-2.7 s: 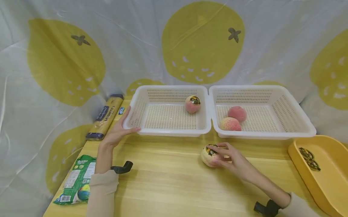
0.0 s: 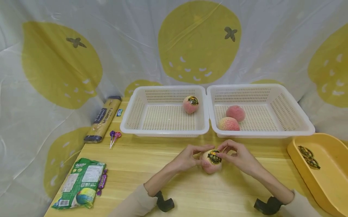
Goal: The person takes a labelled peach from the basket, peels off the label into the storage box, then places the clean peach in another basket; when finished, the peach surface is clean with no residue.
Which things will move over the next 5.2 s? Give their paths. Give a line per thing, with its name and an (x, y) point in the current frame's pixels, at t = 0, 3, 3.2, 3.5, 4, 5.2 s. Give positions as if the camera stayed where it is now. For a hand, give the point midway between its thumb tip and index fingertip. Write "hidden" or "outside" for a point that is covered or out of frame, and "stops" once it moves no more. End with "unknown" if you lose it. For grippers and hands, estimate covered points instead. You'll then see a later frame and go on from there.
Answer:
pink and yellow peach: (211, 162) (212, 160) (212, 160) (213, 162) (225, 119) hidden
black and gold fruit label: (215, 157) (324, 168) stops
left hand: (209, 156) (209, 156) (209, 156) (210, 158) (222, 116) unknown

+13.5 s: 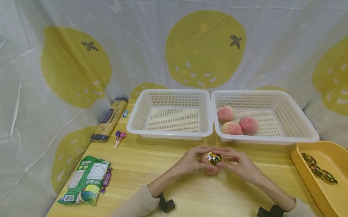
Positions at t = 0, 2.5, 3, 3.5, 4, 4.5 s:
pink and yellow peach: (212, 163) (215, 162) (215, 162) (216, 162) (221, 165) (233, 98)
left hand: (212, 159) (216, 159) (216, 159) (217, 159) (221, 161) (235, 95)

